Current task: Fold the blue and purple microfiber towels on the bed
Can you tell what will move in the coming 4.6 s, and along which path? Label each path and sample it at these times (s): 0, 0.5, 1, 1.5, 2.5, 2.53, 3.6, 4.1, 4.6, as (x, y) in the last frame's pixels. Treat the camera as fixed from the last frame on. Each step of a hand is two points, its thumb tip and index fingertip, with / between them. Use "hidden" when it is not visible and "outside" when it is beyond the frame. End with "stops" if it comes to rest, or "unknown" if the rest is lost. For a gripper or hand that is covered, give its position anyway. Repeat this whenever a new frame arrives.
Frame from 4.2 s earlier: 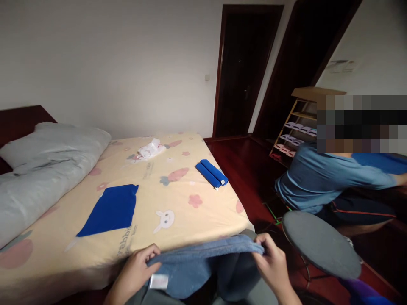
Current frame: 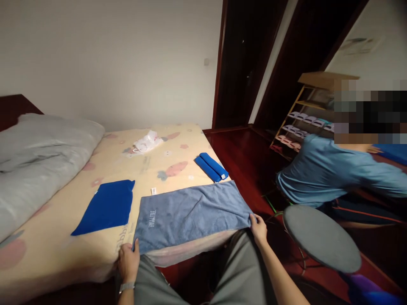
gray-blue microfiber towel: (193, 215) (191, 217) (194, 218) (193, 218) (191, 218) (191, 219) (169, 226) stops
left hand: (137, 240)/(133, 245) (122, 252)/(121, 252) (133, 248)/(133, 243) (133, 249)/(136, 243) (139, 245)/(142, 238) (140, 245)/(142, 238) (143, 254)/(144, 252) (140, 260)/(142, 260) (144, 262)/(146, 261)
right hand: (251, 212)/(251, 215) (255, 214)/(252, 215) (255, 219)/(255, 219) (251, 220)/(250, 218) (247, 216)/(246, 215) (244, 214)/(243, 213) (169, 221)/(164, 217) (170, 214)/(165, 217) (143, 212)/(142, 213)

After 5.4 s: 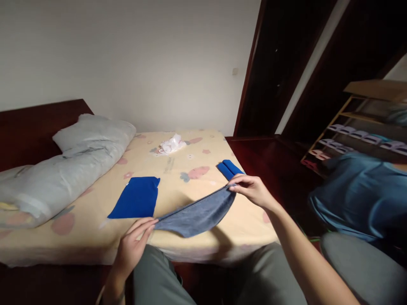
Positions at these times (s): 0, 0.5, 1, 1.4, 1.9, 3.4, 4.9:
gray-blue microfiber towel: (197, 215) (221, 250) (212, 209) (211, 180) (211, 221) (206, 218) (207, 222)
left hand: (152, 228)/(156, 223) (156, 227)/(158, 223) (173, 191)/(172, 191) (170, 185)/(169, 185) (176, 182)/(175, 181) (190, 237)/(187, 223) (184, 192)/(186, 195)
right hand: (229, 189)/(228, 187) (267, 213)/(268, 207) (247, 187)/(245, 186) (254, 180)/(253, 181) (242, 183)/(240, 182) (226, 241)/(224, 226) (225, 191)/(222, 191)

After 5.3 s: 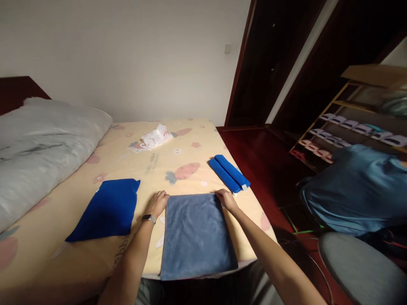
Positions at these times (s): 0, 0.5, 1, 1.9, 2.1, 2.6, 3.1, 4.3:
gray-blue microfiber towel: (196, 234) (197, 240) (196, 232) (196, 220) (195, 219) (199, 220) (196, 223) (197, 229)
left hand: (168, 198)/(170, 201) (168, 214)/(170, 211) (168, 194)/(169, 195) (167, 250)/(163, 245) (162, 252)/(161, 247) (168, 254)/(167, 257) (162, 260)/(160, 260) (161, 276)/(167, 268)
right hand: (217, 194)/(213, 194) (221, 209)/(216, 207) (218, 191)/(215, 190) (230, 245)/(231, 248) (233, 240)/(236, 246) (235, 246)/(237, 249) (235, 248)/(236, 253) (241, 267)/(234, 262)

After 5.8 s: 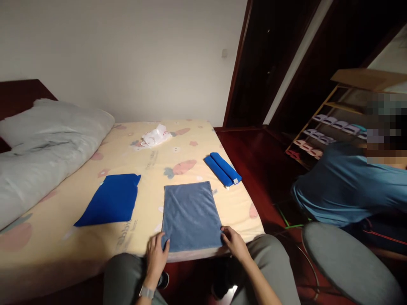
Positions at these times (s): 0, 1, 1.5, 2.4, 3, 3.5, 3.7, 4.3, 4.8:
left hand: (167, 236)/(166, 230) (166, 252)/(170, 247) (164, 244)/(164, 243) (163, 240)/(163, 236) (160, 237)/(162, 235) (164, 238)/(164, 237) (163, 238)/(164, 237) (174, 247)/(174, 240) (182, 254)/(183, 237)
right hand: (223, 233)/(221, 230) (225, 245)/(220, 241) (224, 236)/(221, 233) (224, 228)/(220, 226) (226, 228)/(222, 228) (225, 229)/(223, 230) (225, 230)/(224, 230) (216, 239)/(215, 230) (195, 253)/(193, 235)

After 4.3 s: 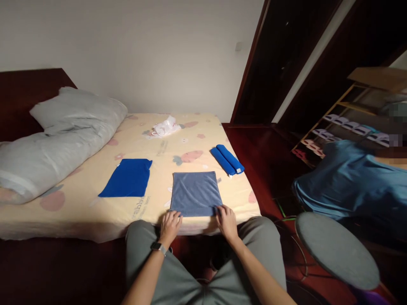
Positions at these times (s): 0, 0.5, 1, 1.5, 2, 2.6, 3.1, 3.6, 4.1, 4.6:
left hand: (181, 217)/(181, 212) (187, 223)/(188, 210) (176, 223)/(177, 209) (171, 217)/(176, 210) (170, 222)/(176, 217) (172, 212)/(170, 208) (171, 210)/(171, 205) (171, 210)/(172, 205) (184, 217)/(187, 206) (188, 221)/(191, 208)
right hand: (217, 214)/(216, 207) (198, 224)/(197, 210) (217, 219)/(215, 207) (226, 215)/(218, 206) (228, 221)/(220, 214) (224, 208)/(222, 207) (226, 206)/(223, 203) (226, 206)/(223, 203) (217, 211)/(213, 202) (208, 218)/(205, 205)

